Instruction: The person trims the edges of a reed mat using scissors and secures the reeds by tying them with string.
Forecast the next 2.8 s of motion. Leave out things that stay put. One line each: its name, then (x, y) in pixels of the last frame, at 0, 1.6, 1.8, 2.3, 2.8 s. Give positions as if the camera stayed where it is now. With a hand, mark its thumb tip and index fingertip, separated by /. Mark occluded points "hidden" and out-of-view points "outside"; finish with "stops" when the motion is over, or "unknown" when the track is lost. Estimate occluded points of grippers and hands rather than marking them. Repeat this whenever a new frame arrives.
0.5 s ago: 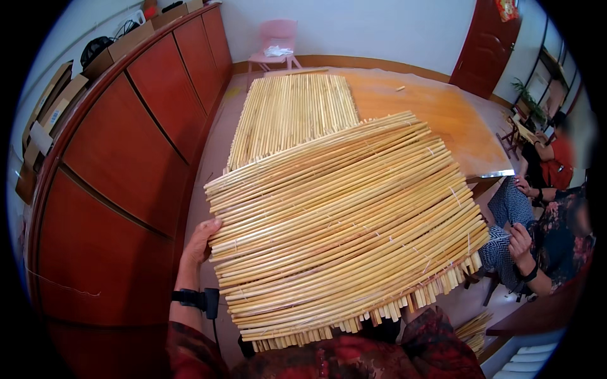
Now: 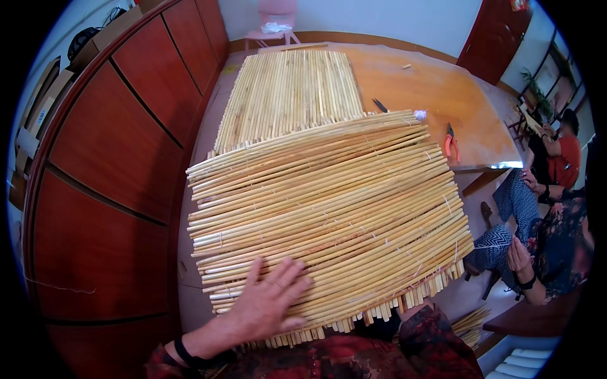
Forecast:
stitched double-layer reed mat: (327, 227) (407, 147) (395, 117) (324, 72) (322, 63)
thin white string: hidden (432, 254) (421, 245) hidden hidden
left hand: (306, 322)/(308, 279) (266, 287)/(282, 175) (254, 232)/(273, 87) (275, 110)/(262, 25) (337, 61)/(267, 14)
right hand: (392, 272)/(392, 263) (461, 250)/(456, 248) (372, 210)/(372, 203) (305, 144)/(301, 125) (303, 138)/(298, 117)

